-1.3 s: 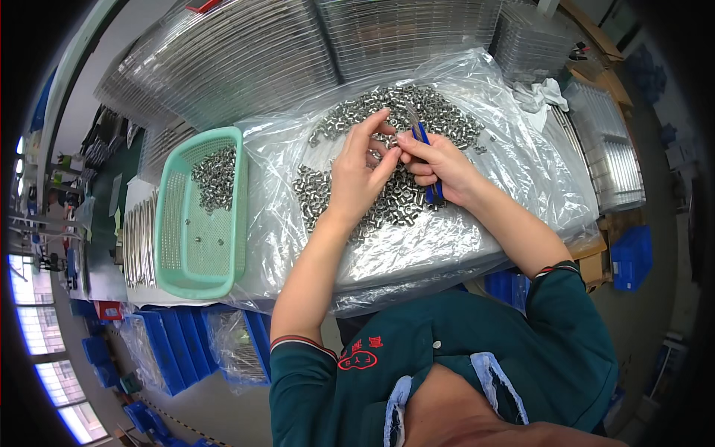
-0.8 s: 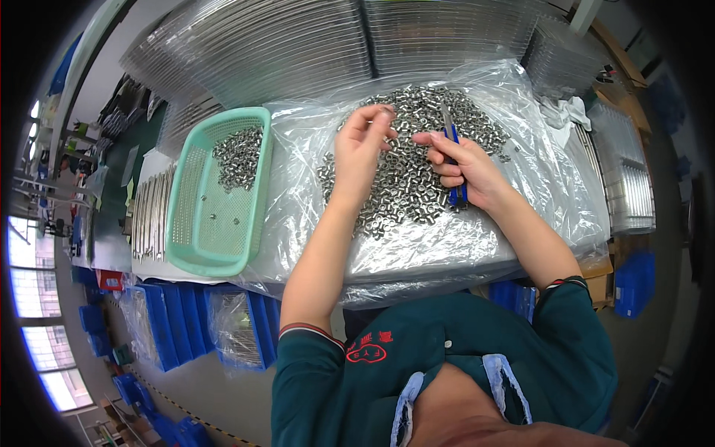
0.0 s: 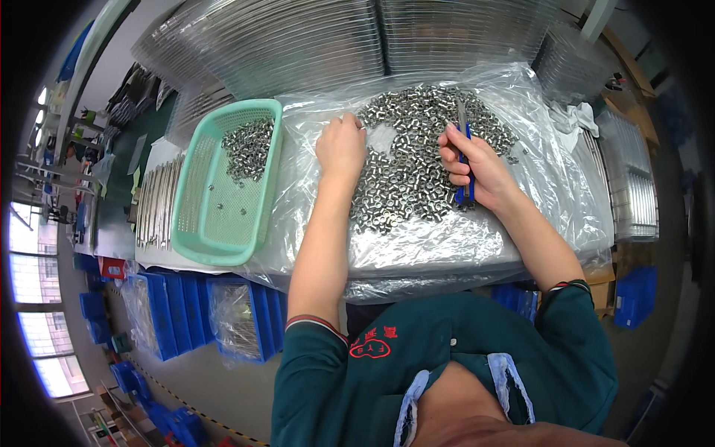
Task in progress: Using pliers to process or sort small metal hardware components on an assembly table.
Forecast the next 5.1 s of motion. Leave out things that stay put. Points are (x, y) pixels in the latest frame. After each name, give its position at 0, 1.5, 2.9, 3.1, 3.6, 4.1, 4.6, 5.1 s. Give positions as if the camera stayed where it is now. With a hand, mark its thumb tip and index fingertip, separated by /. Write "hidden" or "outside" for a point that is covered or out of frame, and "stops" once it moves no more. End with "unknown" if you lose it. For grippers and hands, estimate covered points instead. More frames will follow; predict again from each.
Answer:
small metal fitting: hidden (445, 133) (438, 137) (436, 137) (421, 122) stops
left hand: (363, 133)/(355, 126) (402, 132)/(397, 117) (431, 140)/(435, 128) (431, 141)/(432, 125) (419, 130)/(416, 119) (412, 128)/(408, 118) (413, 131)/(414, 123) (416, 125)/(415, 115)
right hand: (453, 126)/(443, 143) (450, 127)/(431, 139) (445, 135)/(442, 139) (445, 134)/(443, 138) (454, 126)/(443, 115) (444, 141)/(439, 130) (445, 141)/(445, 130) (457, 126)/(447, 121)

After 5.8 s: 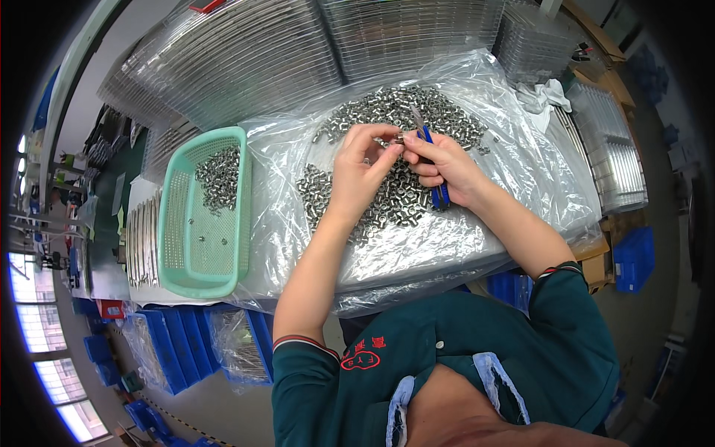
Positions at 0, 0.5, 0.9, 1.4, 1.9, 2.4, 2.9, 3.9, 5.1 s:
small metal fitting: hidden hidden hidden hidden (384, 134) (398, 141) (400, 142) (401, 141) (336, 112)
left hand: (397, 147)/(394, 134) (235, 137)/(249, 120) (314, 126)/(313, 116) (352, 144)/(349, 133) (379, 136)/(374, 119) (398, 148)/(386, 109) (394, 144)/(391, 134) (398, 148)/(396, 134) (347, 123)/(348, 114)
right hand: (408, 136)/(406, 147) (409, 137)/(392, 138) (414, 128)/(397, 136) (409, 131)/(395, 139) (404, 139)/(394, 146) (409, 133)/(407, 148) (409, 135)/(403, 147) (409, 139)/(408, 145) (410, 136)/(389, 145)

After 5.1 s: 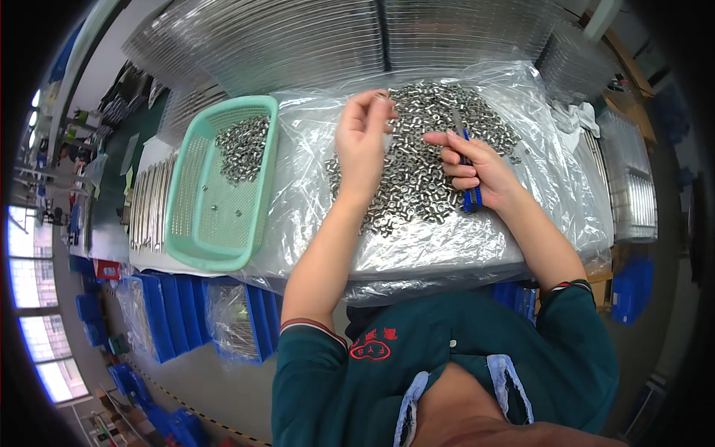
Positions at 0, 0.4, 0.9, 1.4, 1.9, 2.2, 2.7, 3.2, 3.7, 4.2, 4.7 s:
left hand: (394, 107)/(395, 100) (348, 87)/(351, 82) (377, 121)/(375, 114) (436, 136)/(438, 124) (412, 130)/(410, 126) (443, 144)/(441, 130) (440, 142)/(439, 129) (439, 138)/(438, 127) (428, 171)/(425, 158) (430, 143)/(428, 131) (437, 144)/(435, 130)
right hand: (452, 133)/(429, 138) (454, 134)/(435, 133) (458, 128)/(438, 134) (449, 135)/(450, 143) (455, 127)/(437, 138) (453, 131)/(451, 144) (451, 133)/(452, 144) (450, 134)/(447, 145) (467, 118)/(450, 123) (452, 131)/(443, 135) (449, 135)/(448, 148)

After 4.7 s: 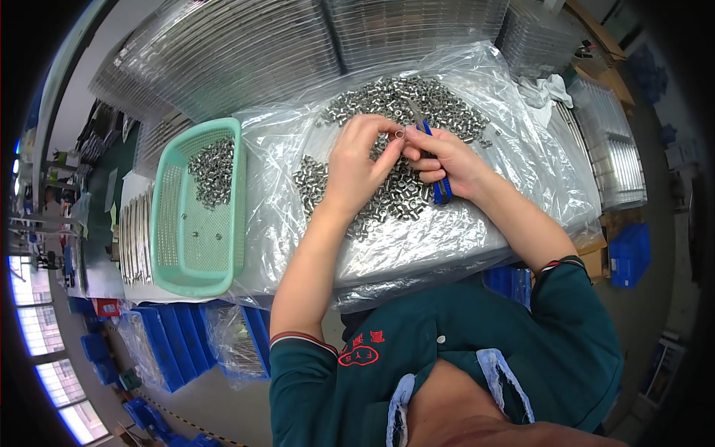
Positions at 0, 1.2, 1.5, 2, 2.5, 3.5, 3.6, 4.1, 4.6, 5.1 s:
blue utility knife: (431, 151) (432, 151) (432, 151) (432, 150) (432, 150) (426, 145) (425, 145) (427, 138) (442, 138) (434, 149)
small metal fitting: (399, 134) (404, 132) (402, 130) (403, 133) (403, 132) (381, 120) (380, 120) (379, 119) (387, 119) (404, 133)
left hand: (398, 142)/(393, 128) (400, 139)/(398, 126) (395, 137)/(397, 123) (396, 138)/(397, 125) (400, 139)/(397, 127) (378, 128)/(373, 120) (379, 127)/(375, 120) (380, 127)/(374, 119) (381, 125)/(386, 115) (400, 139)/(396, 121)
right hand: (409, 130)/(410, 143) (411, 129)/(411, 139) (411, 128)/(412, 139) (410, 130)/(406, 136) (411, 130)/(407, 136) (407, 143)/(393, 119) (408, 143)/(394, 120) (408, 140)/(400, 119) (420, 121)/(409, 125) (413, 126)/(402, 133)

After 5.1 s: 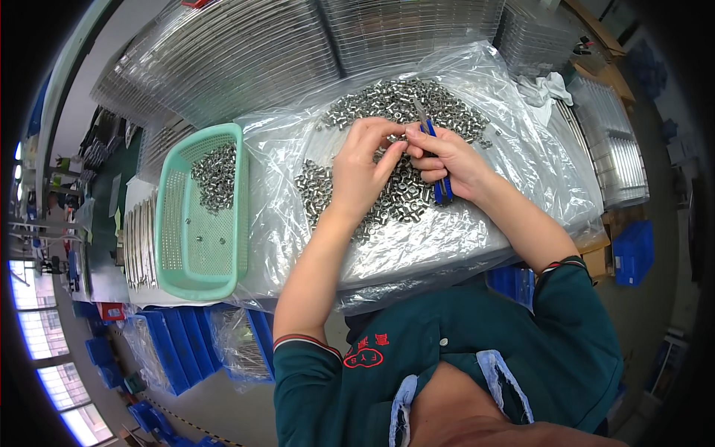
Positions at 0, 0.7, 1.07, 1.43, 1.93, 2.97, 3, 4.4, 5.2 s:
left hand: (399, 142)/(395, 124) (227, 133)/(241, 115) (320, 114)/(318, 108) (324, 134)/(317, 128) (393, 138)/(394, 127) (399, 141)/(395, 129) (400, 143)/(397, 129) (398, 143)/(396, 127) (229, 134)/(235, 122)
right hand: (412, 128)/(401, 136) (416, 124)/(395, 134) (422, 114)/(412, 136) (415, 122)/(404, 140) (406, 135)/(409, 145) stops

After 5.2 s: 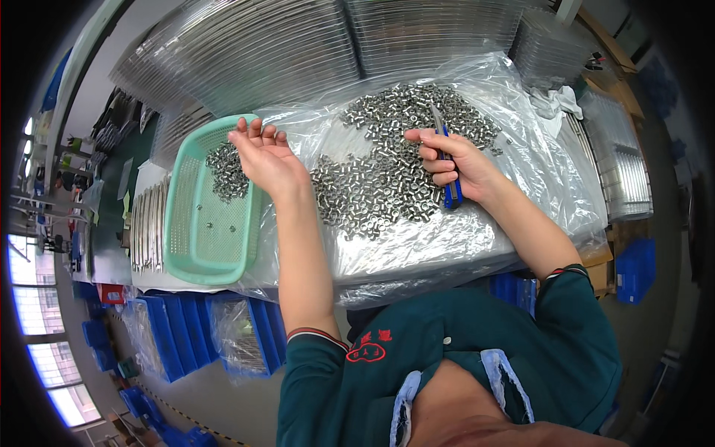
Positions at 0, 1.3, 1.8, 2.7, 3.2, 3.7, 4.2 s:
small metal fitting: hidden (412, 136) (417, 138) (417, 134) (419, 138) (418, 136) (366, 107)
left hand: (250, 124)/(256, 113) (411, 142)/(411, 132) (414, 145)/(411, 134) (414, 142)/(412, 129) (413, 144)/(416, 128) (413, 144)/(412, 129) (357, 114)/(354, 106)
right hand: (426, 134)/(407, 136) (423, 134)/(420, 141) (424, 131)/(414, 143) (426, 132)/(426, 142) (424, 135)/(423, 138) (425, 132)/(421, 139) (425, 132)/(407, 138)

